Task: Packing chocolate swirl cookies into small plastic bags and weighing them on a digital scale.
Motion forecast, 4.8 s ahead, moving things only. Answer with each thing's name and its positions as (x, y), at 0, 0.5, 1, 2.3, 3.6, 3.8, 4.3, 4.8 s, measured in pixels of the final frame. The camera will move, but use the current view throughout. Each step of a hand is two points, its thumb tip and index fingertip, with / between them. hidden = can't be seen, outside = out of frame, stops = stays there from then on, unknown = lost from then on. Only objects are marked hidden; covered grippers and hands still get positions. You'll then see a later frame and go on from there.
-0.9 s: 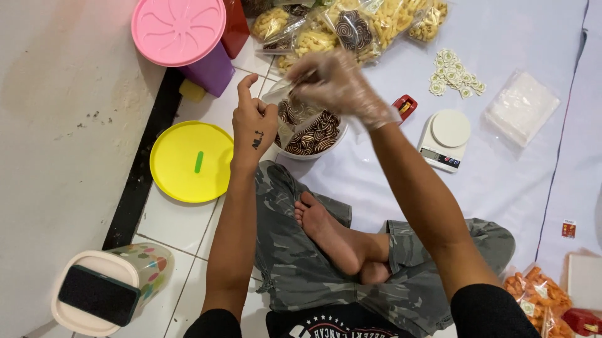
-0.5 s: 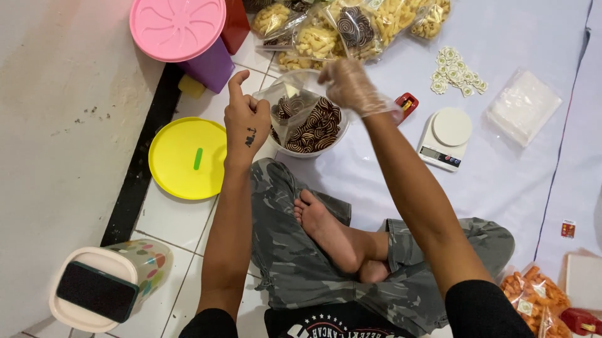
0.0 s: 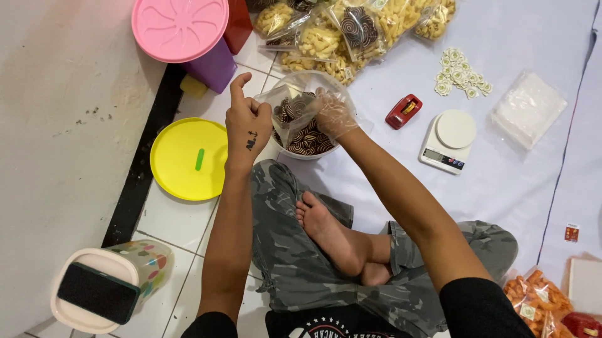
small clear plastic bag of swirl cookies: (293, 107) (293, 106) (302, 108) (455, 137) (470, 122) (461, 125) (454, 129) (454, 129)
handful of chocolate swirl cookies: hidden (318, 72) (320, 103) hidden hidden hidden hidden hidden
left hand: (260, 108)/(249, 77) (261, 106)/(249, 74) (281, 105)/(273, 68) (352, 164)/(358, 156) (350, 166)/(355, 157) (353, 168)/(358, 158) (356, 172)/(361, 163) (361, 173)/(364, 162)
right hand: (311, 111)/(311, 99) (326, 84)/(322, 69) (313, 111)/(328, 81) (430, 158)/(435, 161) (460, 122)/(471, 136) (445, 137)/(456, 145) (441, 167)/(451, 145) (449, 169)/(462, 151)

